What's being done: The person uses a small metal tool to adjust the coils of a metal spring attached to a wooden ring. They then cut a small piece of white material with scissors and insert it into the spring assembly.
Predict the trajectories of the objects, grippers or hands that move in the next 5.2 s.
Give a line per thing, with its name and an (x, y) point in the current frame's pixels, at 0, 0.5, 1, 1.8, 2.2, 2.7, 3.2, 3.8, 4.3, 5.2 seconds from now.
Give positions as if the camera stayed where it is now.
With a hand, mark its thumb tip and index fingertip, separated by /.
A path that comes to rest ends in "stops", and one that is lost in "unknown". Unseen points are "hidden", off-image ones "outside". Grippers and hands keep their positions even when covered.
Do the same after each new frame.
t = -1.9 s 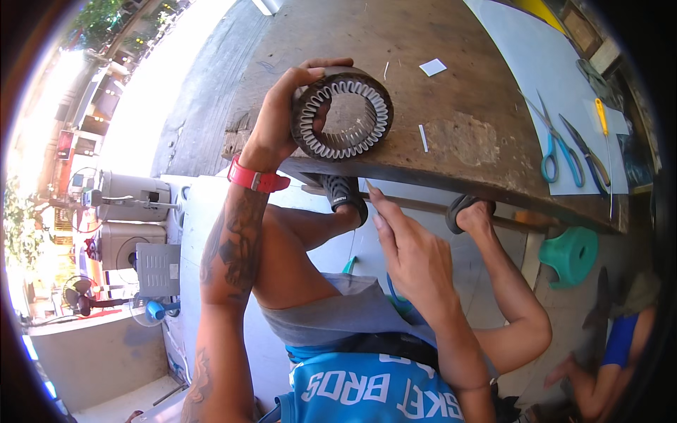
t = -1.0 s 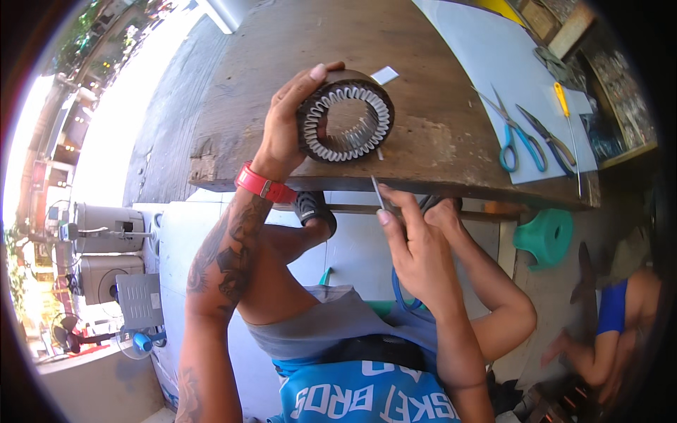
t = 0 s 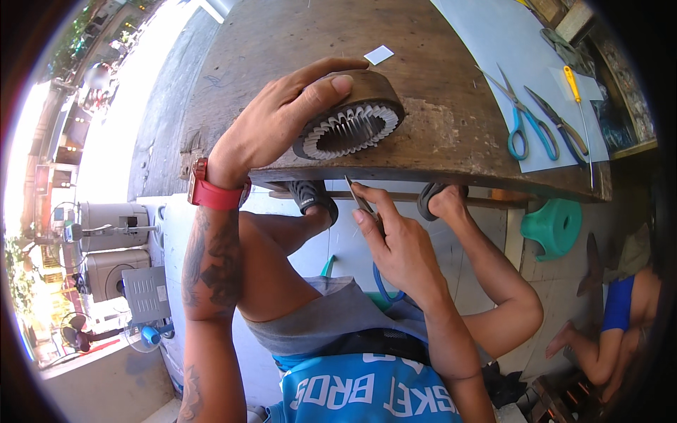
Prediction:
metal stator ring with white slot liners: (350, 116) (351, 116) (361, 113) (383, 129) (356, 126) (363, 124) (362, 125) (351, 130) (350, 127) (327, 105)
large scissors with dark blue handles: (374, 225) (374, 231) (387, 238) (433, 240) (404, 209) (371, 218) (380, 228) (361, 226) (383, 233) (377, 237)
left hand: (342, 80)/(359, 71) (346, 81)/(353, 72) (371, 67)/(383, 67) (409, 105)/(399, 68) (372, 122)/(383, 60) (368, 119)/(385, 70) (374, 88)/(367, 77) (344, 106)/(354, 87) (339, 86)/(348, 75) (295, 50)/(305, 74)
right hand: (357, 214)/(358, 185) (356, 220)/(358, 191) (369, 229)/(373, 202) (406, 225)/(431, 186) (377, 204)/(395, 152) (353, 220)/(359, 162) (373, 212)/(373, 195) (348, 204)/(356, 191) (374, 221)/(376, 201) (364, 232)/(367, 209)

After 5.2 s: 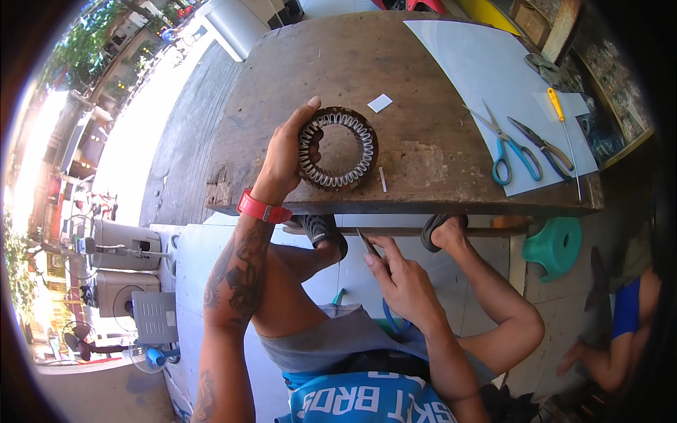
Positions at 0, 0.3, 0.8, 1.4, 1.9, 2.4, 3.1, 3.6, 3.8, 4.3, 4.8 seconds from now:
metal stator ring with white slot liners: (337, 149) (340, 151) (343, 153) (340, 151) (318, 120) (321, 121) (340, 127) (337, 134) (350, 131) (342, 158) (330, 165)
large scissors with dark blue handles: (381, 262) (379, 259) (368, 234) (443, 175) (454, 151) (454, 148) (454, 151) (453, 149) (454, 158) (385, 247) (350, 235)
left hand: (311, 101)/(319, 121) (317, 101)/(322, 126) (321, 101)/(333, 124) (331, 108)/(334, 121) (284, 79)/(298, 97) (312, 121)/(296, 93) (337, 130)/(324, 85) (370, 100)/(352, 104) (336, 88)/(352, 87) (321, 124)/(335, 124) (287, 145)/(311, 135)
right hand: (369, 257)/(373, 239) (366, 252)/(368, 231) (356, 225)/(357, 198) (429, 164)/(437, 131) (445, 134)/(453, 126) (445, 135)/(453, 128) (443, 135)/(452, 129) (443, 136)/(457, 131) (448, 155)/(463, 150) (378, 248)/(381, 207) (344, 237)/(339, 204)

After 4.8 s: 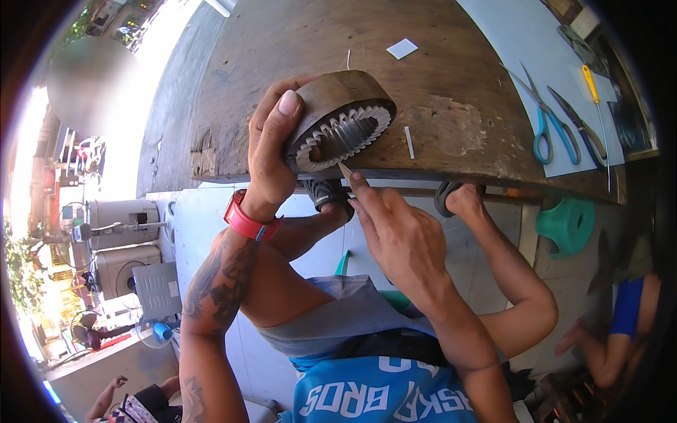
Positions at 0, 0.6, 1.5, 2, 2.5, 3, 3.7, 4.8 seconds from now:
metal stator ring with white slot liners: (341, 123) (339, 125) (330, 124) (334, 122) (340, 120) (343, 119) (321, 95) (321, 101)
large scissors with dark blue handles: (365, 209) (362, 211) (362, 222) (365, 227) (374, 223) (363, 226) (484, 110) (486, 111)
left hand: (282, 98)/(314, 84) (276, 103)/(312, 87) (255, 103)/(298, 80) (268, 103)/(292, 125) (280, 96)/(302, 93) (284, 88)/(309, 96) (288, 54)/(298, 67) (266, 60)/(297, 77)
right hand: (357, 211)/(351, 171) (352, 209)/(351, 186) (349, 203)/(360, 195) (351, 217)/(358, 199) (356, 216)/(362, 184) (343, 198)/(345, 178) (471, 83)/(477, 70) (467, 87)/(477, 73)

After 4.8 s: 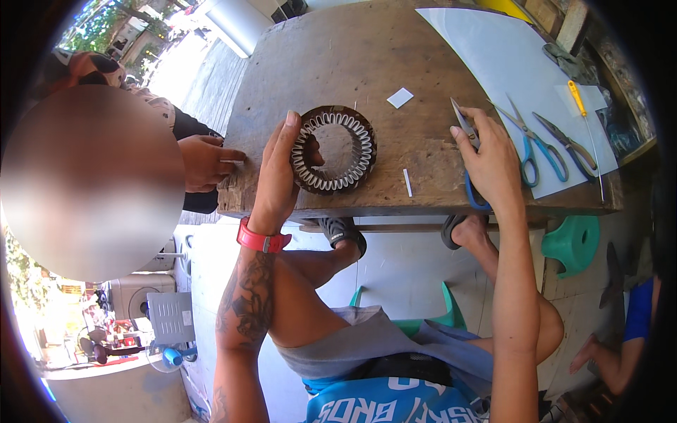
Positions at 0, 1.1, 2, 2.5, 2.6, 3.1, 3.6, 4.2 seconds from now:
metal stator ring with white slot liners: (333, 149) (336, 148) (340, 147) (339, 144) (341, 145) (362, 134) (341, 144) (341, 144)
left hand: (288, 114)/(313, 128) (294, 109)/(313, 125) (311, 105)/(322, 120) (302, 102)/(317, 126) (306, 100)/(319, 126) (317, 96)/(340, 117) (333, 84)/(327, 109) (329, 81)/(329, 104)
right hand: (457, 127)/(466, 113) (342, 116)/(341, 103) (358, 129)/(353, 112) (350, 146)/(355, 96) (350, 142)/(357, 94) (381, 135)/(406, 128) (386, 168)/(390, 160) (378, 165)/(380, 154)

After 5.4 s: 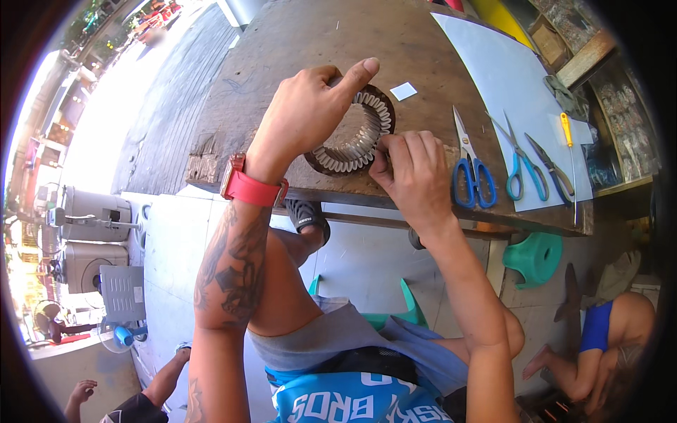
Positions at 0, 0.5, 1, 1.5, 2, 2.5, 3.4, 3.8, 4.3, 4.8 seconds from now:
metal stator ring with white slot liners: (350, 130) (352, 127) (365, 140) (352, 142) (350, 146) (341, 129) (330, 97) stops
large scissors with dark blue handles: (470, 161) (470, 161) (470, 161) (470, 161) (470, 161) (470, 161) (470, 161) (468, 159) (492, 175) (460, 183)
white insulation paper piece with folded edge: hidden hidden hidden hidden hidden (422, 111) (393, 132) (382, 155) (392, 166) (405, 167)
left hand: (378, 65)/(340, 89) (379, 66)/(341, 91) (395, 128)/(365, 115) (375, 134)/(358, 121) (358, 141)/(355, 127) (354, 89)/(333, 91) (398, 140)/(397, 128) (389, 159)/(390, 146) (403, 173)/(401, 147) (402, 168)/(402, 157)
right hand: (380, 153)/(384, 145) (383, 171)/(383, 150) (384, 128)/(375, 129) (384, 142)/(374, 135) (380, 148)/(374, 142) (431, 98)/(426, 98) (422, 147)/(416, 139) (467, 185)/(479, 169) (456, 191)/(468, 161) (429, 193)/(436, 171)

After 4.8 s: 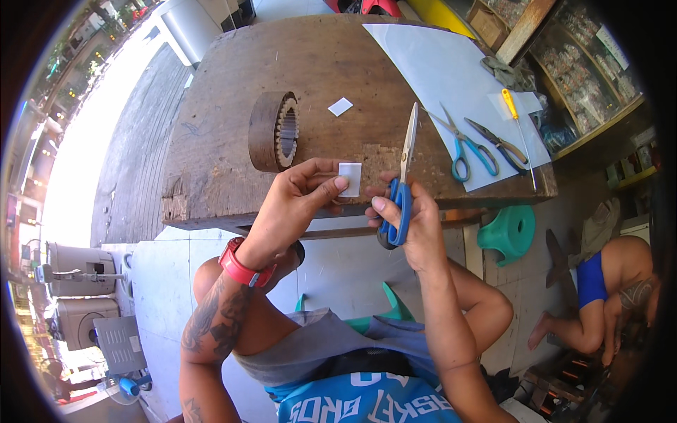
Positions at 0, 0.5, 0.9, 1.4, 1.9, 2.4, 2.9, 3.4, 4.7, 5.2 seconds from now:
large scissors with dark blue handles: (402, 182) (399, 172) (396, 181) (393, 214) (374, 233) (377, 231) (369, 240) stops
left hand: (345, 180)/(346, 171) (353, 189)/(356, 169) (346, 178)/(347, 167) (347, 179)/(349, 163) (345, 179)/(343, 158) (345, 177)/(340, 158) (346, 176)/(342, 158) (344, 176)/(341, 157) (348, 181)/(344, 163) (350, 188)/(349, 170)
right hand: (376, 197)/(381, 176) (370, 189)/(380, 167) (362, 192)/(372, 172) (375, 222)/(374, 208) (351, 252)/(357, 238) (354, 248)/(359, 235) (342, 262)/(354, 244) stops

